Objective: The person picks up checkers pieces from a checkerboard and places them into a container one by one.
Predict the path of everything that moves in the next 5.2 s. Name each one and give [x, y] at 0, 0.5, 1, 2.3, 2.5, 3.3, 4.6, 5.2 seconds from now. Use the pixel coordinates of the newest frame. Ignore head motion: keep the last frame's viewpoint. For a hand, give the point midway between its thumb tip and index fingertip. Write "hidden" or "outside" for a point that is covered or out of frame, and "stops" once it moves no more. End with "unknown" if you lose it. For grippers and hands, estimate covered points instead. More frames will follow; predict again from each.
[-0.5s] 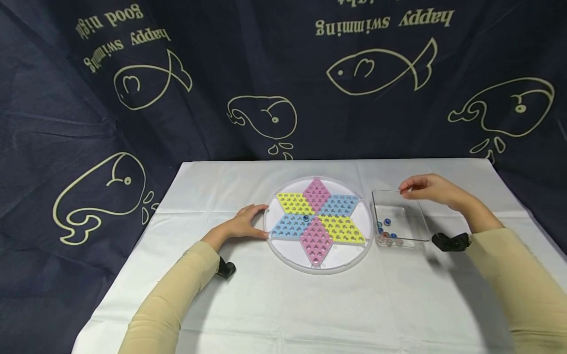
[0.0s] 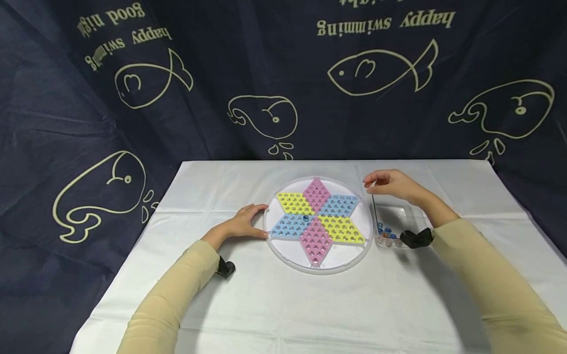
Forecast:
blue glass marble: [307, 218] [307, 218] [307, 218] [305, 218] [306, 218] [307, 214] [344, 191] [375, 187]
right hand: [371, 187] [332, 190] [315, 206] [309, 220] [310, 220] [312, 217] [349, 192] [380, 188]

